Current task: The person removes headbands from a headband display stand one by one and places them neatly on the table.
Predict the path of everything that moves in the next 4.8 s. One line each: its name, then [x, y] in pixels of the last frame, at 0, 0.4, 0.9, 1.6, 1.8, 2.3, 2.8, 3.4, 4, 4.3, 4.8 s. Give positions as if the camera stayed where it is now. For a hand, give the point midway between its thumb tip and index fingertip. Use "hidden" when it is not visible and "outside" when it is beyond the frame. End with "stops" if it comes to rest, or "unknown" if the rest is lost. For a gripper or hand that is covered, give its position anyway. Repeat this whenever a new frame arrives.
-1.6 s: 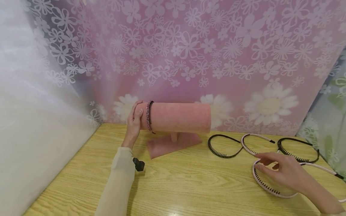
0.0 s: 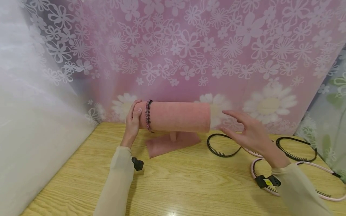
right hand: [225, 121] [215, 117] [204, 113] [187, 110] [182, 109] [172, 109] [164, 108] [159, 107] [154, 107] stops

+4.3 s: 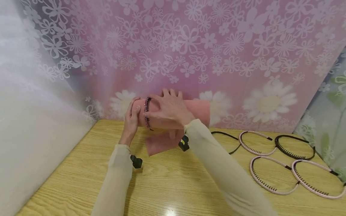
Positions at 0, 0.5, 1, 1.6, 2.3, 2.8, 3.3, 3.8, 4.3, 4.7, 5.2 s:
black toothed headband with pink beads: [147, 113] [148, 113] [149, 113] [153, 113] [158, 113] [162, 113] [166, 114] [171, 114] [176, 114] [180, 114] [184, 115]
right hand: [151, 105] [151, 105] [153, 105] [156, 106] [160, 106] [165, 106] [169, 107] [174, 108] [179, 107] [182, 107] [187, 108]

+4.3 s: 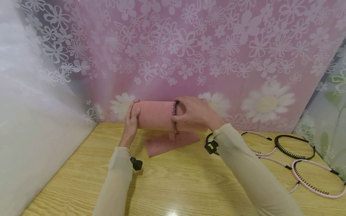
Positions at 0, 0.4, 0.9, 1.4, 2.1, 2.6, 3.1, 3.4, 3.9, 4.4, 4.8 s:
black toothed headband with pink beads: [175, 116] [179, 116] [183, 116] [188, 117] [194, 117] [198, 117] [203, 117] [205, 117] [206, 116] [209, 114] [213, 115]
right hand: [177, 109] [180, 109] [185, 109] [190, 110] [196, 110] [199, 110] [203, 110] [204, 110] [207, 112] [212, 116] [217, 120]

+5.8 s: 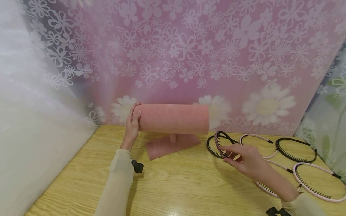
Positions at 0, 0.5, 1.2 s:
black toothed headband with pink beads: [224, 145] [228, 162] hidden
right hand: [225, 155] [223, 173] unknown

